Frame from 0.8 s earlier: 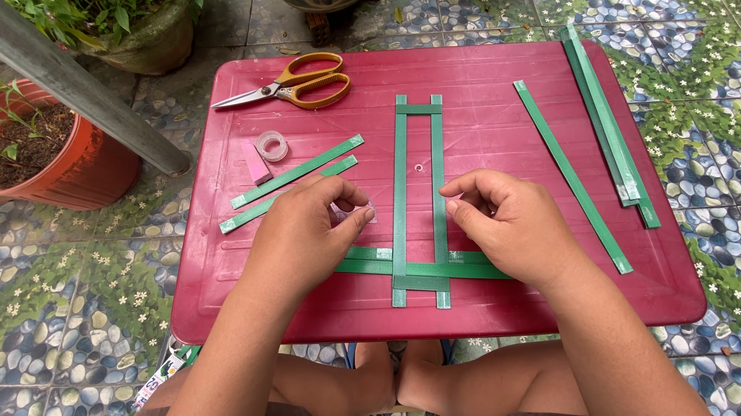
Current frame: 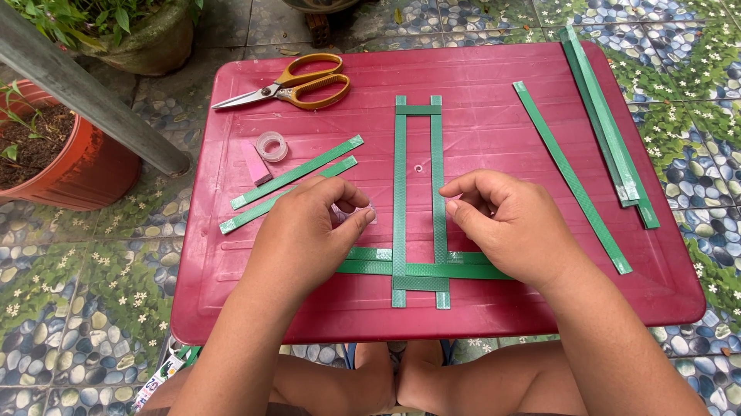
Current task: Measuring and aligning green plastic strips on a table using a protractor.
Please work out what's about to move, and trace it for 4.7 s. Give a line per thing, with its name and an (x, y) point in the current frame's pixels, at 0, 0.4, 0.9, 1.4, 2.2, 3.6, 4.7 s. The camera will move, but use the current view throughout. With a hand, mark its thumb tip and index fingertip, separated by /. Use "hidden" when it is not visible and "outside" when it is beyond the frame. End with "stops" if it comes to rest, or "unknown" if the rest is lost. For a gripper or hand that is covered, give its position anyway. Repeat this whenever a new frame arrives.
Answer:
left hand: (365, 216)/(364, 216) (366, 216)/(364, 216) (365, 217)/(363, 217) (364, 218)/(364, 217) (409, 270)/(408, 256) (420, 285)/(420, 264) (414, 260)/(415, 254)

